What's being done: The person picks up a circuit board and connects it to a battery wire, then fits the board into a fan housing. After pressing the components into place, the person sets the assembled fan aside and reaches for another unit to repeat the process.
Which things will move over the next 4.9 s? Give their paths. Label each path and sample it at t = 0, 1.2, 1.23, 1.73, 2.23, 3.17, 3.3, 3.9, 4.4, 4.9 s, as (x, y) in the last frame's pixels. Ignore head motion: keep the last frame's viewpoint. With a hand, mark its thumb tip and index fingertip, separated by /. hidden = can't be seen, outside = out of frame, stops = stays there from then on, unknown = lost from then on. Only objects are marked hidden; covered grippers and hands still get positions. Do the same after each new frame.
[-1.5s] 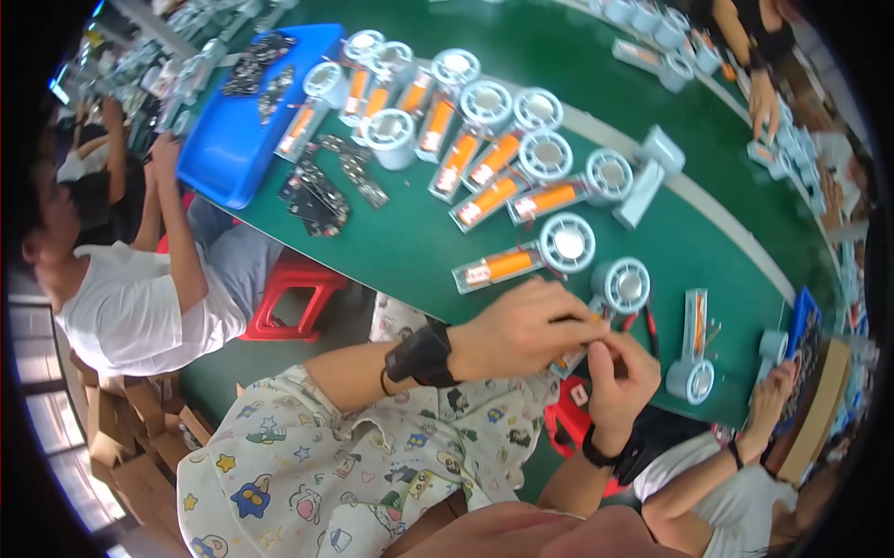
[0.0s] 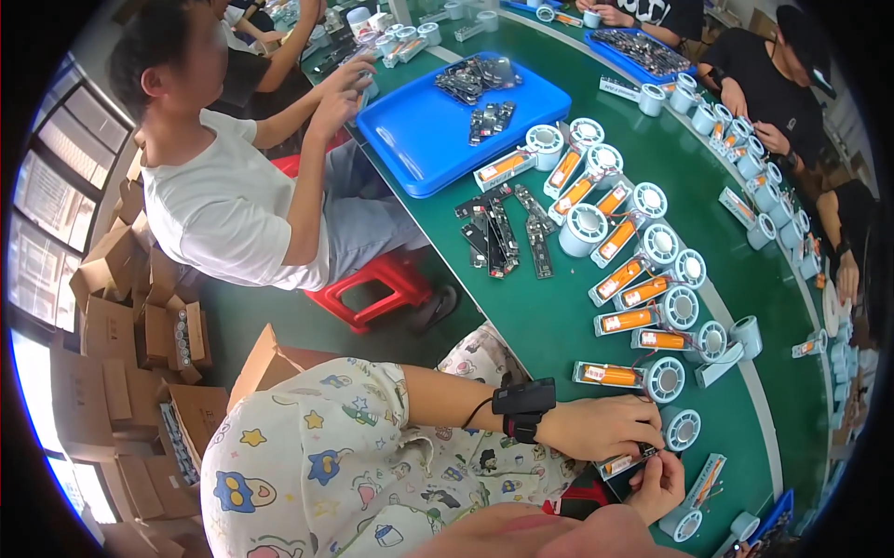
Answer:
narrow black circuit board: (645, 452) (642, 462) (642, 462) (643, 456) (642, 422) (645, 436) (645, 433) (643, 434) (646, 444) (635, 464)
left hand: (629, 458)/(654, 447) (626, 463)/(648, 456) (626, 463)/(648, 456) (630, 460)/(652, 450) (644, 510)/(658, 498) (647, 458)/(654, 436) (644, 454)/(650, 433) (646, 455)/(645, 435) (646, 446)/(655, 429) (646, 455)/(655, 443)
right hand: (655, 458)/(660, 454) (655, 462)/(667, 457) (654, 462)/(667, 457) (656, 453)/(673, 453) (649, 479)/(652, 475) (656, 454)/(665, 448) (656, 456)/(664, 448) (657, 453)/(664, 447) (645, 459)/(660, 447) (653, 468)/(664, 457)

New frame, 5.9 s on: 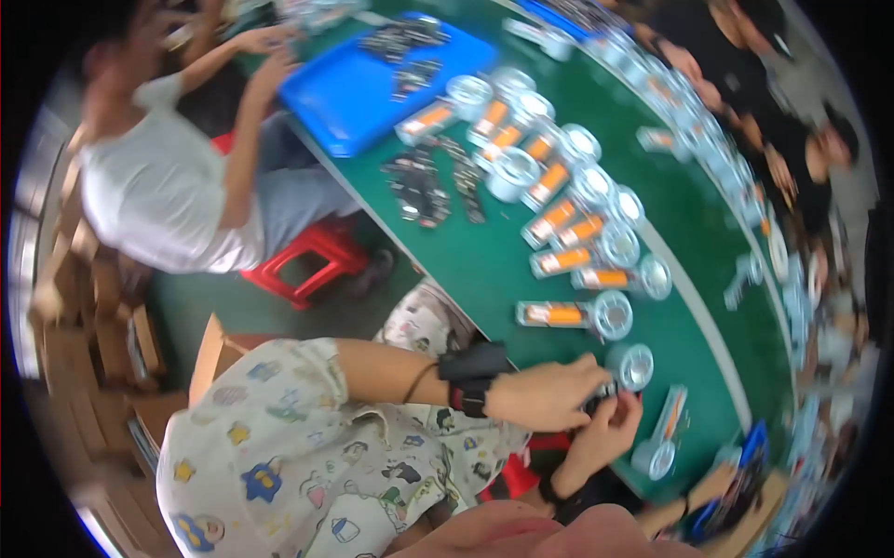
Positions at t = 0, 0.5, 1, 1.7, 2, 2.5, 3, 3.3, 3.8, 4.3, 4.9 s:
light blue handheld fan with orange battery: (616, 384) (607, 379) (619, 380) (632, 368) (632, 374) (619, 380) (614, 372) (606, 379) (609, 380) (608, 375) (672, 331)
narrow black circuit board: (602, 395) (601, 393) hidden hidden hidden hidden (607, 370) (603, 379) (603, 396) (601, 390) hidden
left hand: (581, 415)/(602, 380) (565, 421)/(582, 381) (570, 428)/(583, 388) (595, 418)/(610, 382) (601, 403)/(607, 374) (593, 398)/(607, 372) (591, 386)/(605, 368) (591, 376)/(590, 372) (597, 393)/(586, 385) (594, 393)/(584, 382) (548, 341)/(563, 332)
right hand: (611, 396)/(619, 389) (587, 392)/(602, 394) (602, 389)/(612, 387) (611, 381)/(634, 379) (612, 385)/(628, 376) (611, 392)/(623, 378) (599, 395)/(607, 381) (598, 397)/(609, 385) (605, 395)/(613, 389) (608, 397)/(618, 389) (666, 351)/(694, 337)

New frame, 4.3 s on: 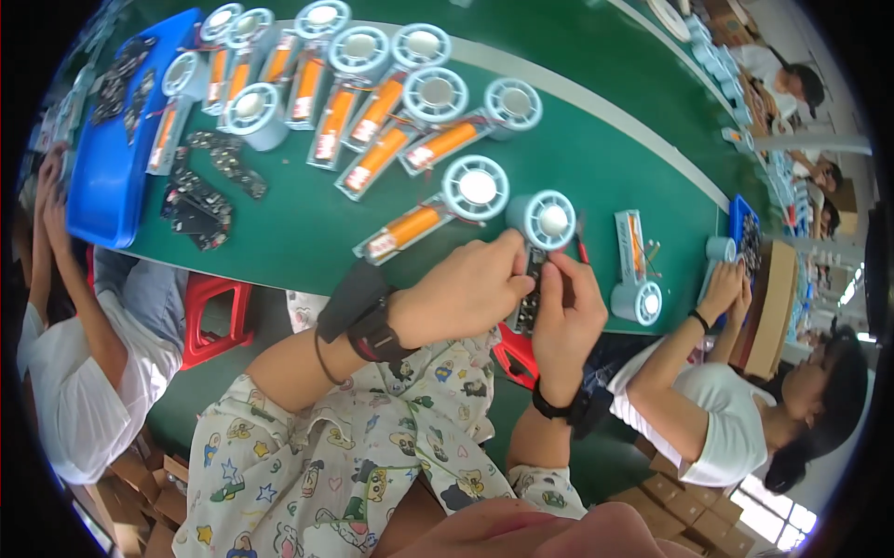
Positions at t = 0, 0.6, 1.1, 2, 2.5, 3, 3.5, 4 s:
light blue handheld fan with orange battery: (538, 251) (590, 155) (586, 37) outside stops
light blue handheld fan with orange battery: (440, 209) (440, 209) (493, 214) (555, 206) (548, 206) stops
narrow black circuit board: (531, 290) hidden hidden outside stops
narrow black circuit board: (239, 173) (239, 173) (239, 173) (579, 194) (481, 196) (492, 194) (494, 195) (501, 207)
left hand: (533, 280)/(515, 272) (433, 264)/(438, 250) (471, 279)/(479, 253) (527, 257)/(563, 231) (499, 211)/(511, 174) (502, 206)/(519, 182) (502, 207)/(514, 187) (501, 219)/(520, 196)
right hand: (553, 272)/(562, 256) (598, 188)/(625, 155) (574, 23)/(594, 21) (566, 220)/(574, 188) (521, 244)/(520, 223) (513, 229)/(515, 215) (511, 235)/(513, 220) (528, 213)/(533, 204)

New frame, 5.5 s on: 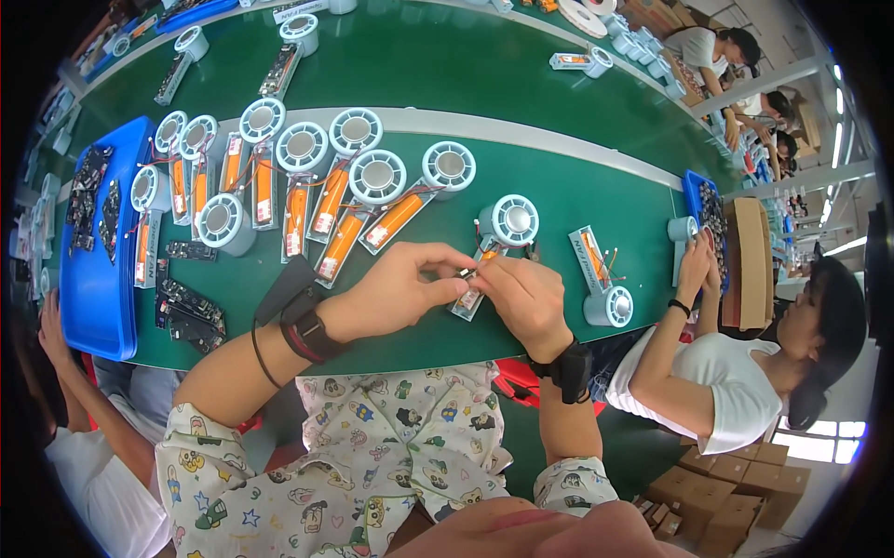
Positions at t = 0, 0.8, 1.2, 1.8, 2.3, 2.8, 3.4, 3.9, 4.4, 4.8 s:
narrow black circuit board: (453, 276) (473, 281) (469, 288) (466, 268) (465, 273) (470, 277) (466, 270) (462, 267) (465, 279) (464, 268)
left hand: (464, 287)/(475, 268) (461, 293)/(477, 259) (463, 302)/(477, 271) (461, 282)/(482, 248) (460, 284)/(483, 251) (459, 289)/(482, 259) (456, 286)/(480, 253) (458, 282)/(482, 249) (456, 286)/(488, 261) (462, 294)/(498, 270)
right hand: (476, 281)/(484, 267) (501, 242)/(495, 222) (483, 248)/(483, 233) (489, 266)/(490, 251) (486, 268)/(487, 255) (481, 279)/(486, 263) (517, 281)/(535, 267) (513, 262)/(521, 252) (486, 279)/(491, 267) (495, 278)/(504, 260)

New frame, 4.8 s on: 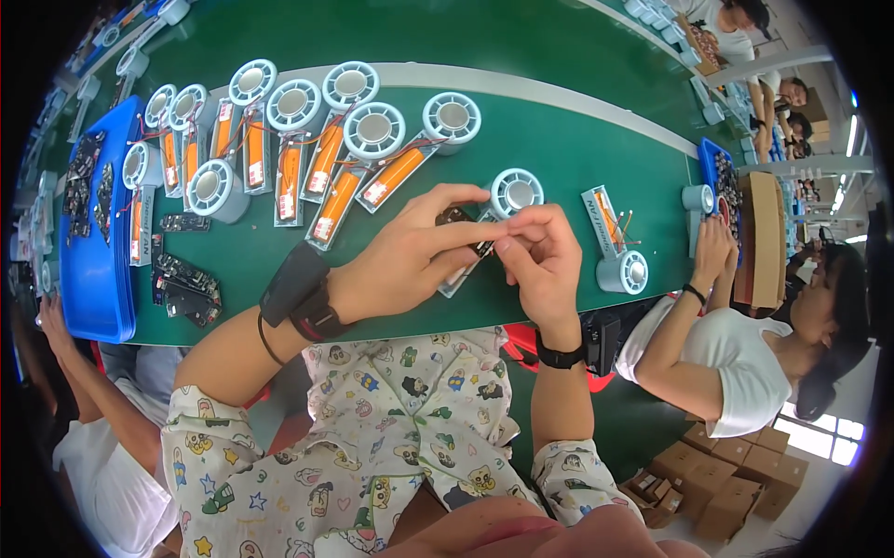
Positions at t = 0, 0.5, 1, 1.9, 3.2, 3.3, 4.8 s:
light blue handheld fan with orange battery: (494, 226) (491, 233) (488, 231) (483, 233) (511, 239) (515, 237) (494, 239)
narrow black circuit board: (464, 230) (456, 228) (455, 238) (457, 230) (499, 236) (504, 236) (485, 245)
left hand: (462, 259)/(500, 232) (457, 262)/(492, 235) (457, 263)/(492, 243) (473, 248)/(485, 212) (506, 256)/(508, 248) (506, 256)/(505, 248) (497, 260)/(497, 240)
right hand: (498, 241)/(507, 222) (492, 246)/(497, 215) (491, 257)/(500, 227) (495, 247)/(498, 231) (524, 246)/(527, 237) (526, 246)/(528, 235) (517, 258)/(507, 225)

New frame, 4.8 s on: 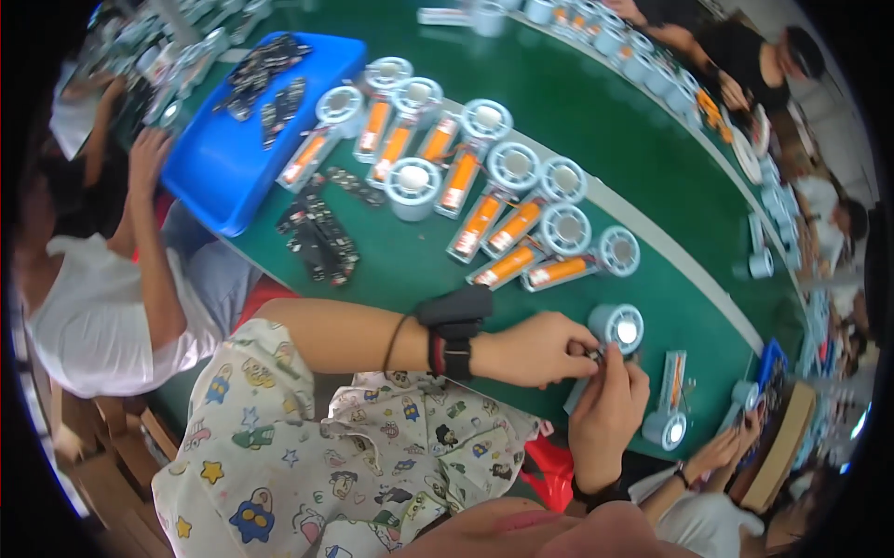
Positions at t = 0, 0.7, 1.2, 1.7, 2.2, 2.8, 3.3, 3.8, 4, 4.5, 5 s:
light blue handheld fan with orange battery: (603, 352) (599, 347) (600, 346) (599, 343) (600, 341) (601, 344) (599, 345) (634, 313) (660, 206) (629, 143) (629, 143)
narrow black circuit board: (587, 352) (572, 345) (557, 369) (572, 371) (583, 369) (587, 374) (585, 375) (630, 339) (632, 325) (636, 272) (631, 162)
bunch of black circuit boards: hidden (323, 233) (323, 233) (323, 233) (323, 233) (323, 233) (323, 233) (323, 233) (323, 233) (323, 233) (363, 235)
left hand: (592, 368)/(595, 352) (579, 360)/(581, 347) (584, 358)/(590, 342) (582, 360)/(590, 341) (592, 358)/(586, 329) (594, 360)/(583, 338) (594, 361)/(585, 335) (603, 347)/(602, 337) (600, 352)/(603, 344) (609, 374)/(612, 366) (592, 361)/(589, 357)
right hand: (604, 373)/(613, 344) (603, 364)/(609, 353) (596, 367)/(602, 348) (597, 380)/(601, 351) (602, 357)/(608, 344) (604, 355)/(608, 346) (605, 356)/(609, 347) (614, 337)/(633, 337) (651, 222)/(665, 234) (375, 212)/(377, 188) (405, 287)/(404, 260)

